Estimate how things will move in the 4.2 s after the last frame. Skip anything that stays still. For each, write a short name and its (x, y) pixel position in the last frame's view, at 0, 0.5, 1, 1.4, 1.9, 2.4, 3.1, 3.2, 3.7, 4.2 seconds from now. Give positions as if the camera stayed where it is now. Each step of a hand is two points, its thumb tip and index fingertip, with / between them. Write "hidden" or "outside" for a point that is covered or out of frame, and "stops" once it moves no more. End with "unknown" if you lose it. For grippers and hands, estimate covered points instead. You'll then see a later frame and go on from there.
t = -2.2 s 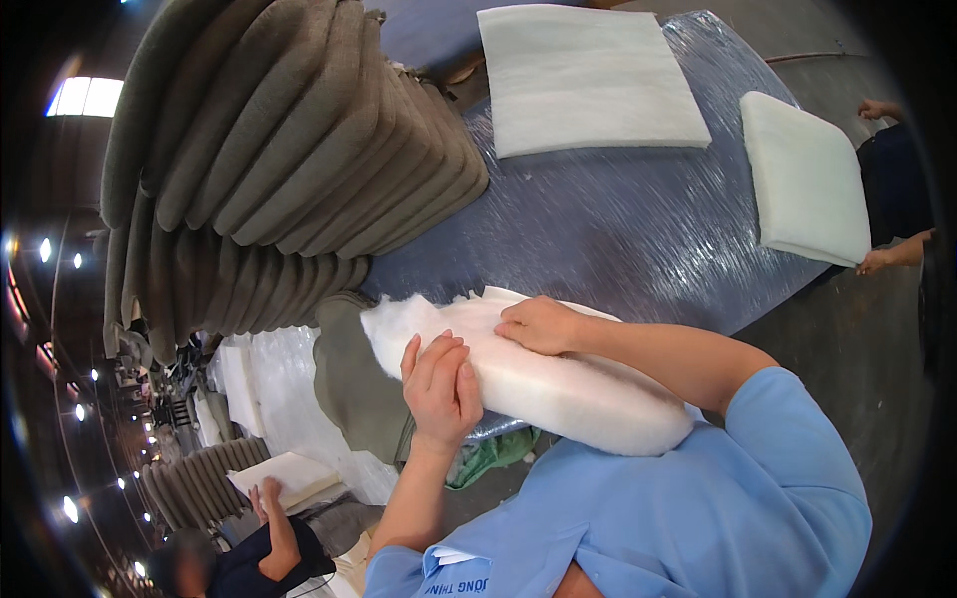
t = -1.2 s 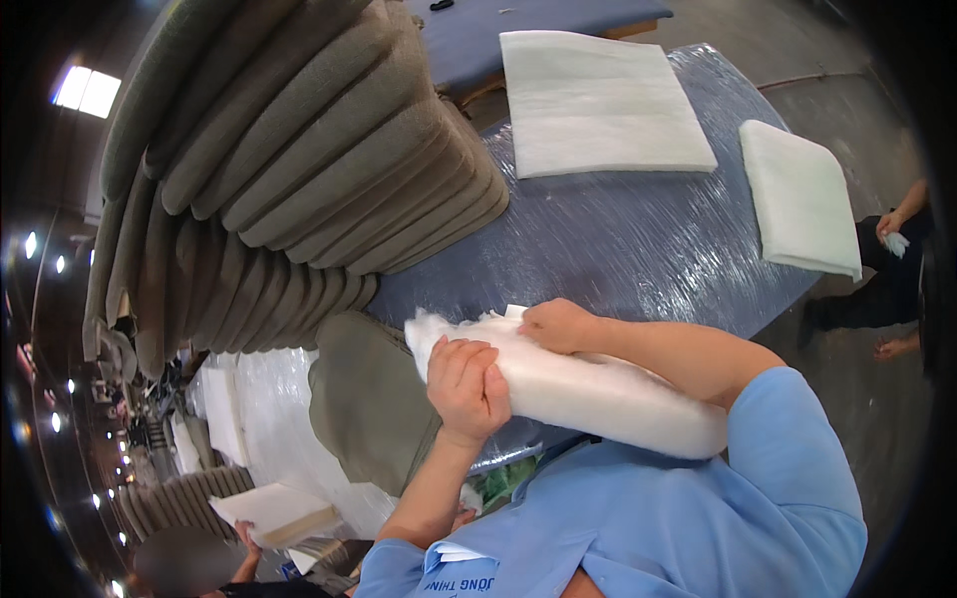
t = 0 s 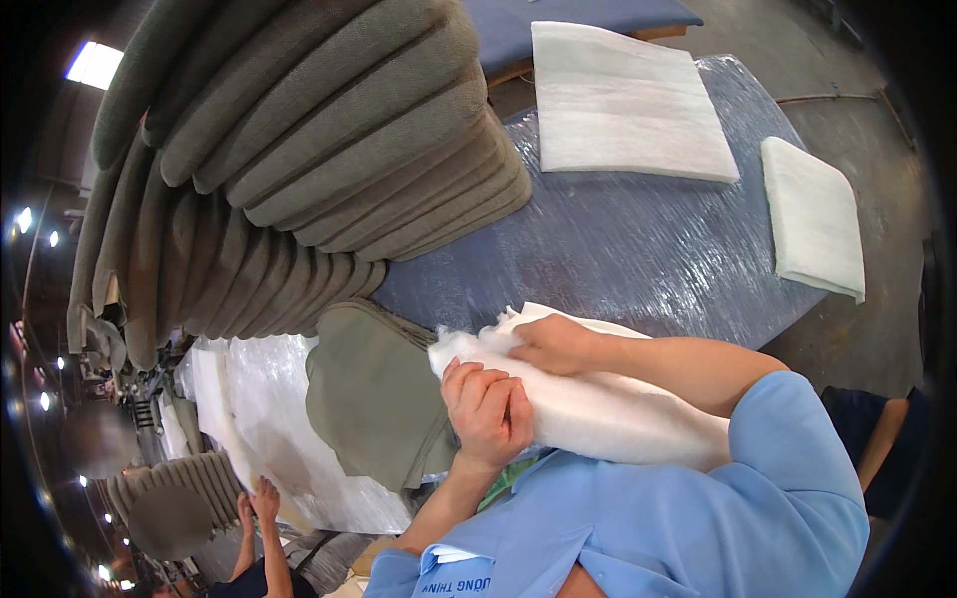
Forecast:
wad of white fibre scraps: hidden hidden hidden hidden hidden hidden hidden (546, 350) (539, 330) (533, 334)
left hand: (516, 392)/(517, 386) (477, 411)/(458, 392) (503, 369)/(479, 360) (506, 374)/(468, 346) (500, 377)/(468, 346) (502, 382)/(463, 344) (506, 393)/(473, 355) (509, 393)/(477, 355) (506, 399)/(476, 353) (503, 399)/(473, 352)
right hand: (512, 358)/(518, 342) (504, 360)/(504, 347) (469, 346)/(486, 347) (527, 326)/(533, 332) (502, 347)/(502, 344) (513, 349)/(496, 344) (546, 352)/(522, 352) (553, 350)/(534, 347) (523, 341)/(527, 346) (525, 344)/(529, 339)

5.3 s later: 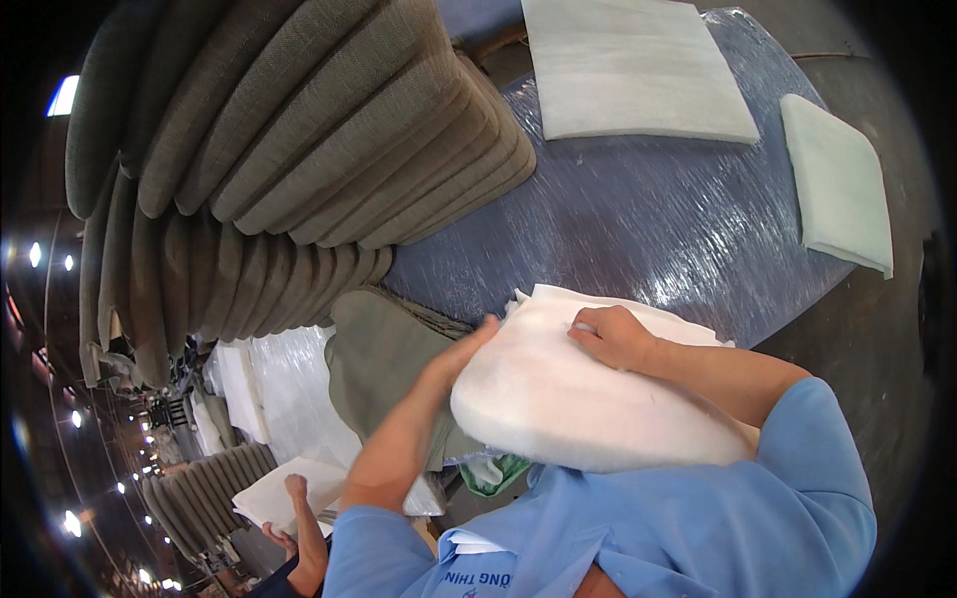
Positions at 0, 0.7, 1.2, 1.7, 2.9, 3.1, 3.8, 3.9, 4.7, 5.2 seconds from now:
white batting-wrapped foam cushion: (591, 389) (617, 384) (614, 374) (550, 337) (605, 307) (596, 310) (597, 295) (584, 312) (609, 334) (610, 337)
wad of white fibre scraps: (582, 327) (693, 315) (657, 288) (619, 261) hidden hidden hidden (548, 175) (597, 263) (621, 309)
left hand: (499, 307)/(515, 331) (485, 330)/(522, 319) (469, 318)/(493, 296) (497, 359)/(484, 313) (523, 131)/(508, 122) (494, 102)/(479, 106) (549, 188)/(480, 131) (535, 208)/(469, 152) (534, 183)/(480, 142) (588, 274)/(538, 211)
right hand: (575, 334)/(582, 328) (682, 325)/(695, 315) (725, 351)/(722, 363) (618, 274)/(618, 257) (532, 160)/(525, 189) (516, 158)/(513, 194) (557, 174)/(562, 185) (536, 172)/(534, 176) (577, 273)/(592, 271) (586, 242)/(583, 265)

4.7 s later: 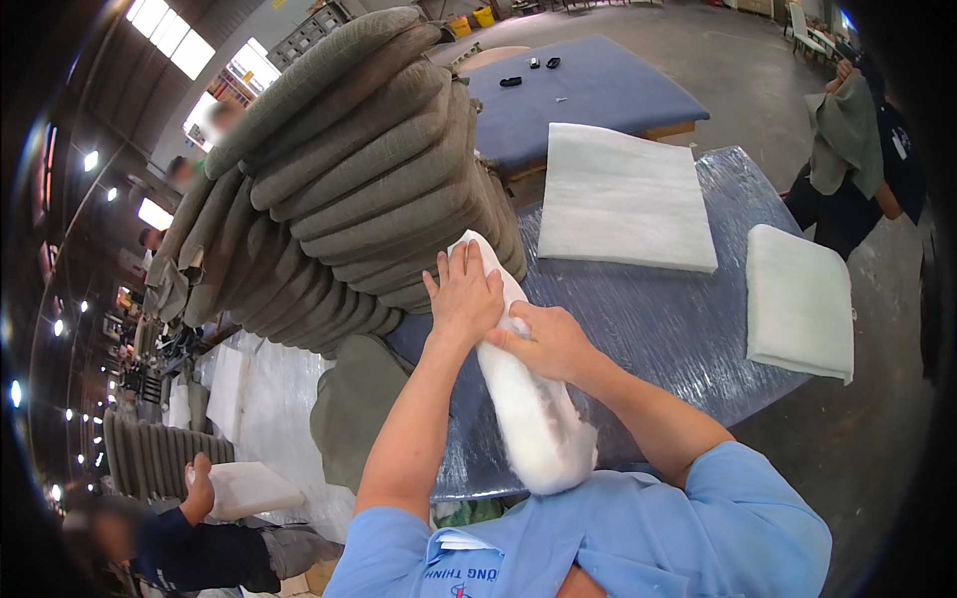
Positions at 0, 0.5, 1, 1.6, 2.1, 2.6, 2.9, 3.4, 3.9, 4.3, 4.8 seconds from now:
white batting-wrapped foam cushion: (523, 381) (523, 383) (518, 376) (518, 381) (516, 382) (548, 446) (585, 464) (581, 474) stops
wad of white fibre scraps: (517, 326) (529, 360) (541, 393) (567, 371) (626, 379) (700, 378) (716, 407) (575, 414) hidden hidden hidden
left hand: (492, 273)/(468, 241) (509, 331)/(487, 288) (502, 336)/(481, 289) (511, 437)/(463, 395) (478, 439)/(433, 392) (396, 459)/(419, 449) (468, 459)/(492, 454) (475, 524)/(456, 490) (556, 535)/(540, 497) stops
right hand: (499, 326)/(517, 334) (515, 314)/(516, 335) (533, 391)/(538, 392) (549, 377)/(550, 378) (596, 370)/(599, 375) (681, 395)/(681, 392) (704, 419)/(706, 417) (566, 428)/(568, 427) (507, 485)/(524, 480) (507, 467)/(521, 464) (498, 461)/(511, 459)

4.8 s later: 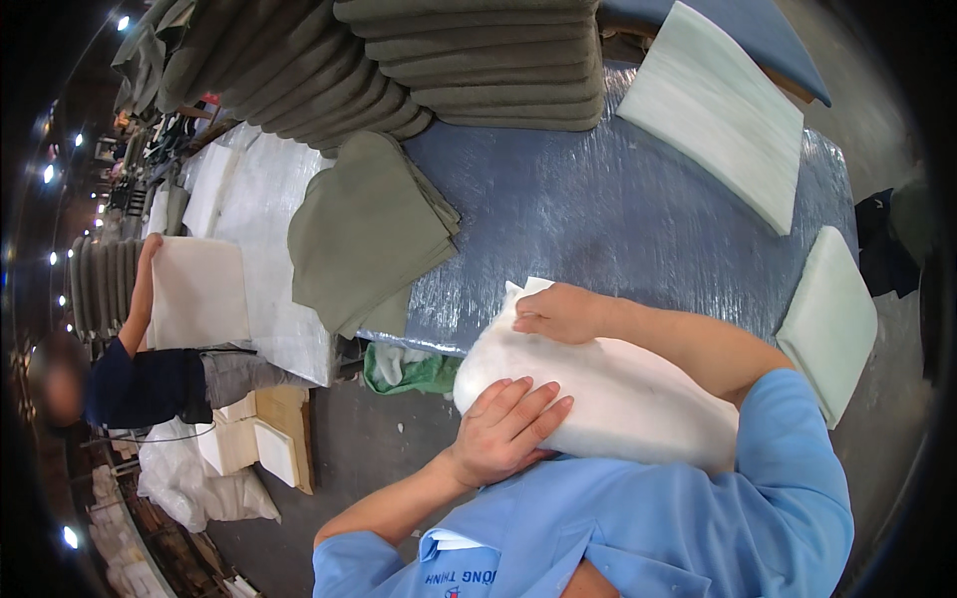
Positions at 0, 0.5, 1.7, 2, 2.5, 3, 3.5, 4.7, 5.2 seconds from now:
left hand: (559, 448)/(563, 402) (528, 439)/(526, 389) (515, 386)/(460, 343) (518, 386)/(465, 343) (516, 386)/(463, 340) (516, 389)/(468, 341) (514, 390)/(466, 340) (514, 391)/(471, 327) (506, 393)/(470, 326)
right hand: (511, 332)/(523, 332) (495, 352)/(502, 349) (481, 359)/(493, 358) (504, 324)/(511, 323) (511, 328)/(519, 325) (508, 326)/(514, 322) (529, 315)/(539, 314) (526, 325)/(531, 322) (523, 358)/(514, 356)

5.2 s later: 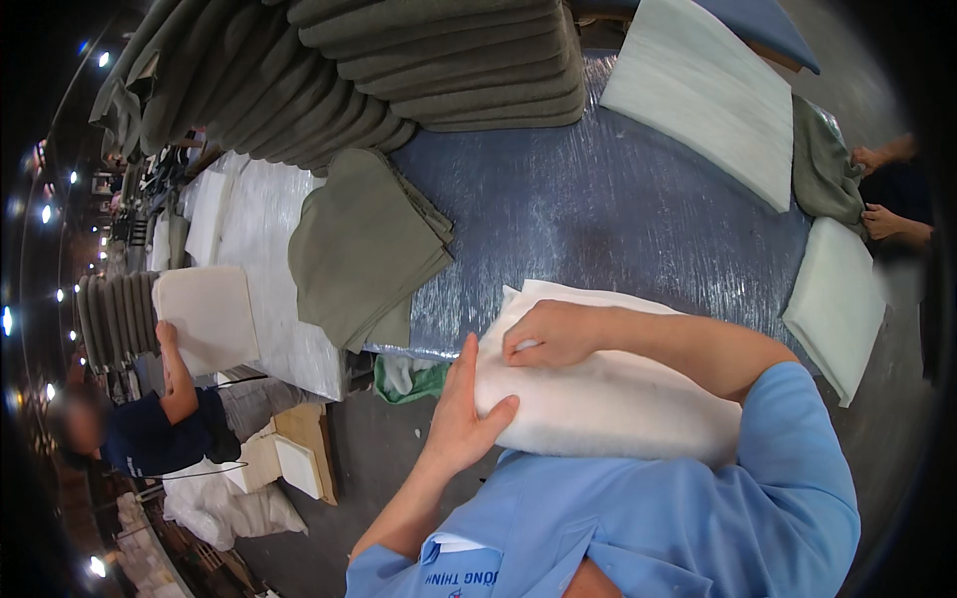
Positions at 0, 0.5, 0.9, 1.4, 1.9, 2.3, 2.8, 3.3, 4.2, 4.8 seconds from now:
white batting-wrapped foam cushion: (603, 381) (599, 381) (590, 380) (577, 391) (587, 366) (557, 351) stops
wad of white fibre scraps: (526, 345) (576, 268) (585, 322) (491, 252) (474, 405) (439, 409) (411, 358) (429, 351) hidden hidden
green sack of scraps: (411, 380) (411, 380) (411, 380) (411, 380) (411, 380) (411, 380) (411, 380) (429, 363) (464, 375) (454, 360)
left hand: (507, 400)/(467, 336) (488, 320)/(487, 325) (501, 290)/(520, 306) (498, 267)/(473, 213) (468, 407)/(457, 387) (437, 408)/(430, 395) (407, 363)/(402, 339) (422, 383)/(422, 381) (388, 431)/(376, 424) (383, 401)/(372, 394)
right hand: (522, 364)/(514, 362) (559, 281)/(564, 280) (566, 332)/(577, 327) (475, 206)/(468, 221) (589, 402)/(522, 333) (591, 427)/(547, 332) (431, 366)/(388, 360) (440, 356)/(420, 340) (455, 408)/(455, 412) (412, 330)/(405, 332)

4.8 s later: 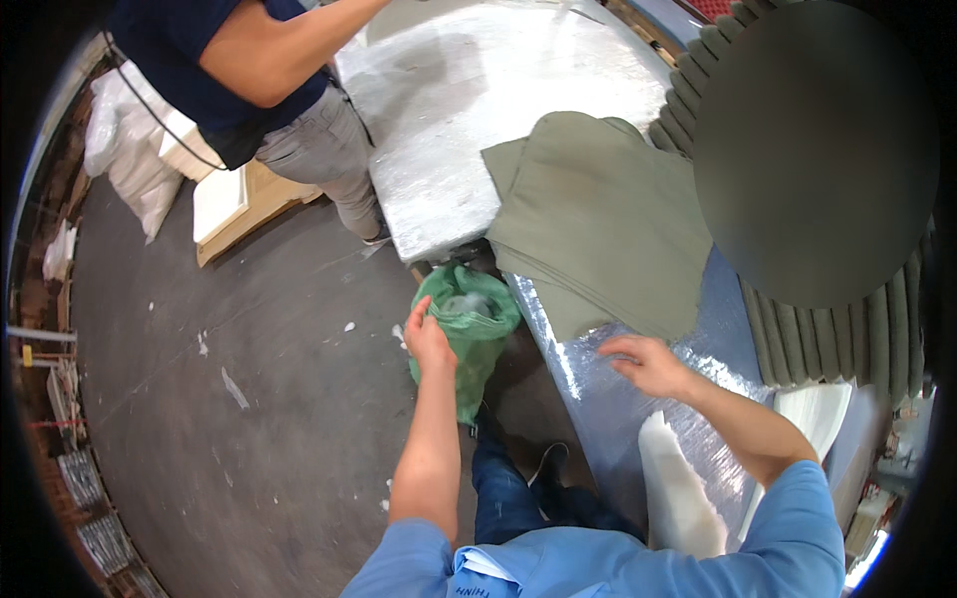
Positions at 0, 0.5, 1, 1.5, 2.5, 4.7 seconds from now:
white batting-wrapped foam cushion: (680, 493) (680, 493) (700, 518) (716, 531) (698, 527) (712, 412)
left hand: (437, 321)/(431, 298) (647, 486)/(666, 464) (736, 438)/(739, 447) (746, 479)/(757, 446) (766, 443)/(744, 453) (727, 289)/(734, 268)
right hand: (614, 363)/(600, 350) (749, 519)/(753, 486) (709, 548)/(762, 491) (740, 529)/(775, 473) (812, 562)/(813, 532) (744, 525)/(742, 529)

